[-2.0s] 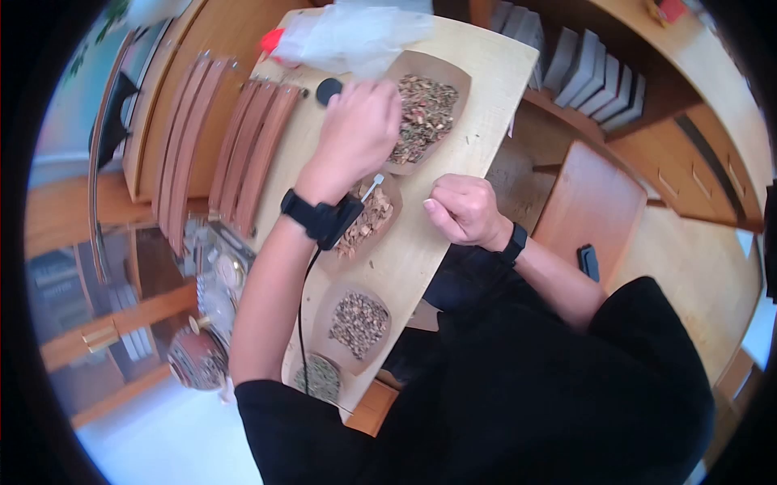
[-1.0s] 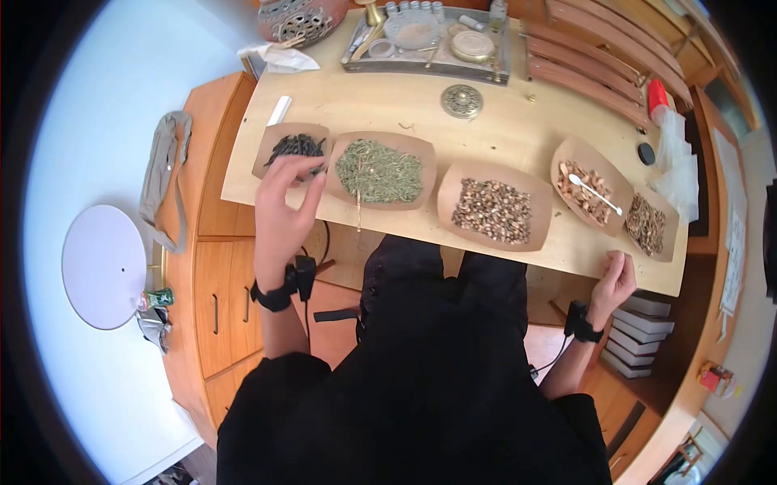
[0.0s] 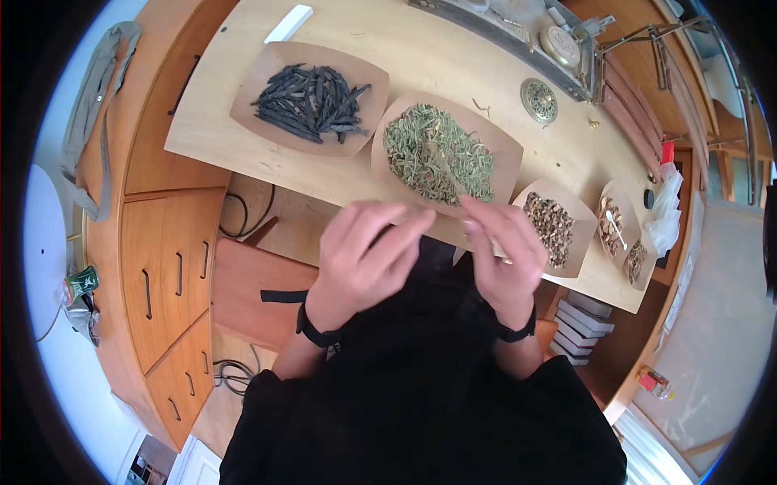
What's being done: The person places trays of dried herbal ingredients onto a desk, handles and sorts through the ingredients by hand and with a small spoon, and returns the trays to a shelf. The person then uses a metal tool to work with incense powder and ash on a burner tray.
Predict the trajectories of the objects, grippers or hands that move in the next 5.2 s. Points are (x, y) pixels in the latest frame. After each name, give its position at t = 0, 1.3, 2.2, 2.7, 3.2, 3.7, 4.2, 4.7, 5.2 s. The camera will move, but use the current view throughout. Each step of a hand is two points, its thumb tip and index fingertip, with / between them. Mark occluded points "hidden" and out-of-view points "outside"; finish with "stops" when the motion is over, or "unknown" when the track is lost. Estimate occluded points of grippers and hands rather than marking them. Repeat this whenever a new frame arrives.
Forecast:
long thin brass spoon: (469, 209) (519, 232) (523, 250) (512, 234) (527, 255) (515, 244) (539, 239) (532, 243) (517, 232)
left hand: (412, 229)/(426, 217) (446, 214)/(453, 178) (442, 199)/(443, 156) (443, 198)/(466, 161) (438, 217)/(441, 182) (449, 220)/(464, 188) (455, 214)/(475, 169) (453, 213)/(473, 160) (446, 215)/(471, 155)
right hand: (468, 220)/(467, 196) (525, 249)/(514, 240) (536, 261)/(528, 254) (522, 242)/(507, 232) (541, 262)/(530, 256) (529, 250)/(514, 241) (543, 250)/(535, 240) (536, 253)/(527, 243) (519, 245)/(513, 230)

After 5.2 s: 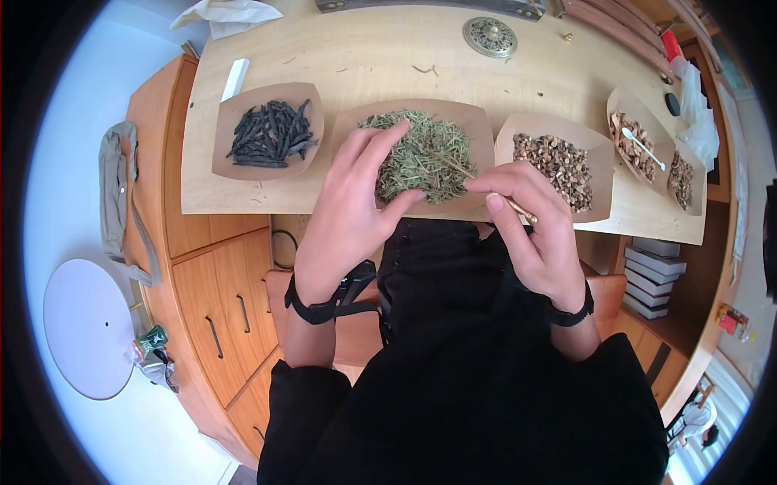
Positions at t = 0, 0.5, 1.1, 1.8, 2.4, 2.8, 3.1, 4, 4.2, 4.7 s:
long thin brass spoon: (483, 183) (489, 195) (498, 184) (494, 179) (496, 191) (493, 188) (486, 182) (478, 195) (480, 197) (480, 202)
small dried green leaf piece: hidden hidden hidden hidden (414, 162) (407, 158) (407, 153) (462, 207) (465, 210) (467, 216)
left hand: (415, 191)/(408, 121) (408, 181)/(411, 141) (416, 178)/(403, 151) (416, 171)/(408, 148) (405, 166)/(405, 152) (395, 169)/(395, 152) (392, 168)/(393, 152) (447, 222)/(449, 185) (451, 225)/(453, 190) (452, 219)/(455, 206)
right hand: (492, 198)/(477, 183) (497, 210)/(481, 195) (510, 201)/(496, 186) (513, 187)/(489, 175) (522, 202)/(498, 190) (516, 201)/(495, 189) (500, 200)/(486, 183) (472, 213)/(474, 197) (475, 212)/(476, 197) (474, 217)/(478, 205)

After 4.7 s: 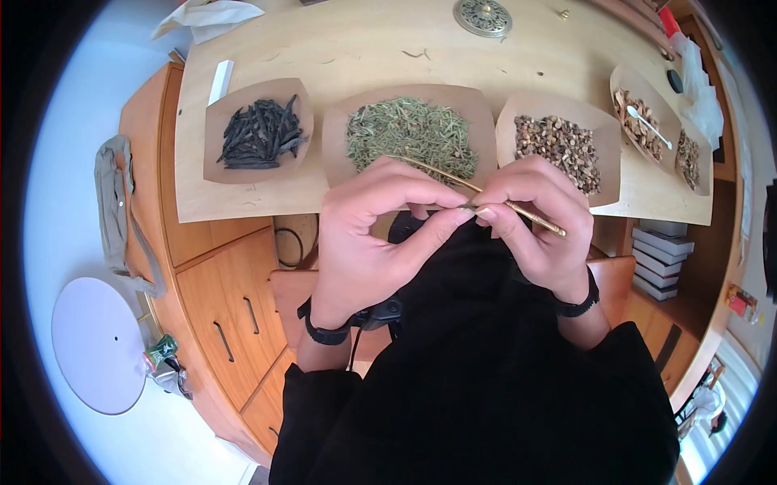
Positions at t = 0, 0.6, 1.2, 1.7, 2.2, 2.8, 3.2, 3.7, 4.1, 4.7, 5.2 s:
long thin brass spoon: (483, 192) (508, 186) (486, 179) (496, 184) (489, 179) (512, 207) (544, 255) (520, 251) (529, 251) (538, 258) (530, 250)
dark twisted tea leaf stick: hidden hidden hidden (272, 134) (270, 148) (381, 239) (407, 272) (420, 260) (431, 260) (436, 263) (435, 249)
left hand: (454, 212)/(457, 197) (391, 179)/(382, 149) (347, 174)/(330, 143) (284, 133)/(274, 129) (271, 146)/(264, 133) (381, 241)/(361, 223) (423, 281)/(382, 268) (419, 279)/(385, 256) (419, 267)/(400, 262) (426, 264)/(414, 254) (420, 255)/(417, 241)
right hand: (478, 208)/(481, 195) (511, 194)/(503, 174) (501, 191)/(488, 176) (511, 195)/(500, 180) (515, 188)/(494, 181) (583, 269)/(500, 226) (519, 291)/(484, 236) (456, 259)/(463, 230) (461, 258)/(471, 231) (468, 261)/(475, 234) (465, 255)/(469, 226)

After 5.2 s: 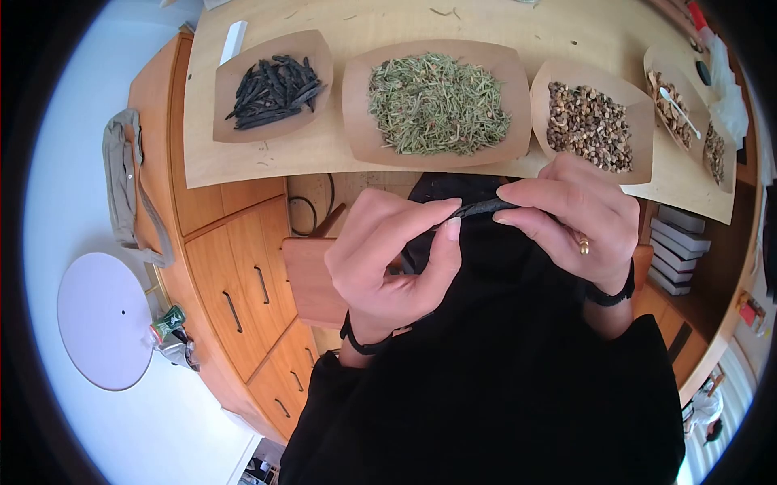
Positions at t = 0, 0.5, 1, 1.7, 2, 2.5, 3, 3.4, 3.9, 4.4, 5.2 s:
long thin brass spoon: (571, 218) (575, 223) (571, 222) (584, 220) (588, 222) (598, 225) (591, 224) (586, 213) (588, 213) (589, 213) (593, 205)
dark twisted tea leaf stick: (466, 211) (469, 212) (469, 214) (477, 220) (476, 222) (487, 235) (478, 242) (478, 242) (484, 244) (486, 247) (467, 214)
left hand: (449, 218)/(447, 200) (450, 215)/(452, 201) (447, 219)/(452, 203) (443, 232)/(435, 225) (448, 233)/(435, 227) (455, 235)/(447, 233) (483, 246)/(464, 222) (480, 249)/(465, 225) (484, 250)/(474, 227) (470, 245)/(476, 227) (424, 219)/(416, 199)
right hand: (498, 220)/(508, 185) (502, 221)/(512, 189) (500, 221)/(510, 187) (506, 231)/(521, 189) (505, 239)/(523, 191) (514, 242)/(536, 201) (506, 249)/(525, 204) (505, 247)/(520, 207) (508, 245)/(523, 207) (509, 247)/(522, 200) (531, 218)/(526, 208)

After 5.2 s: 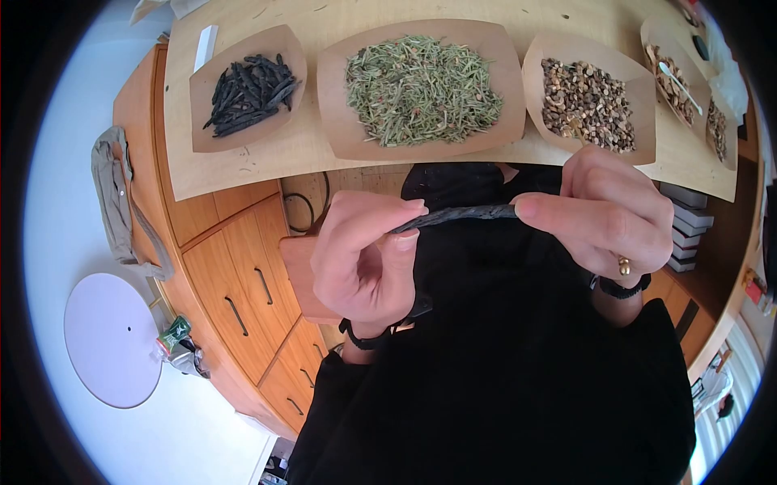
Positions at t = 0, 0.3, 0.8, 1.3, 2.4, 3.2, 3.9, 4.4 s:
long thin brass spoon: (600, 198) (598, 195) (598, 196) (588, 192) (593, 193) (604, 178) (691, 186) (656, 153)
dark twisted tea leaf stick: (459, 213) (459, 219) (464, 216) (476, 207) (479, 201) (216, 106) hidden hidden
left hand: (413, 220)/(402, 200) (418, 226)/(404, 211) (425, 227)/(412, 212) (425, 224)/(420, 212) (442, 222)/(425, 205) (204, 125)/(193, 112) (277, 135)/(265, 126) (565, 166)/(583, 150)
right hand: (531, 213)/(525, 204) (536, 239)/(518, 198) (532, 235)/(521, 199) (508, 224)/(509, 171) (510, 212)/(518, 168) (548, 210)/(565, 141) (735, 217)/(697, 179) (686, 157)/(659, 153)

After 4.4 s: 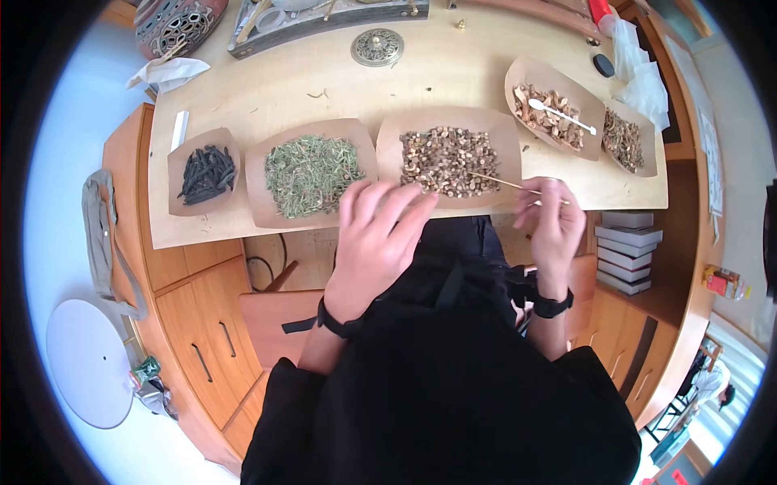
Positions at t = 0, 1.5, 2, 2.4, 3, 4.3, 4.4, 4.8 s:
long thin brass spoon: (517, 187) (527, 205) (515, 188) (510, 215) (525, 167) (511, 194) (513, 193) (539, 159)
left hand: (417, 218)/(423, 203) (437, 226)/(432, 197) (422, 221)/(433, 215) (421, 221)/(430, 213) (420, 224)/(429, 217) (457, 193)/(458, 155) (456, 192)/(462, 160) (448, 171)/(457, 154)
right hand: (550, 181)/(523, 185) (563, 196)/(535, 205) (550, 193)/(530, 195) (534, 220)/(523, 217) (545, 181)/(531, 175) (522, 196)/(511, 192) (527, 194)/(514, 191) (582, 158)/(561, 155)

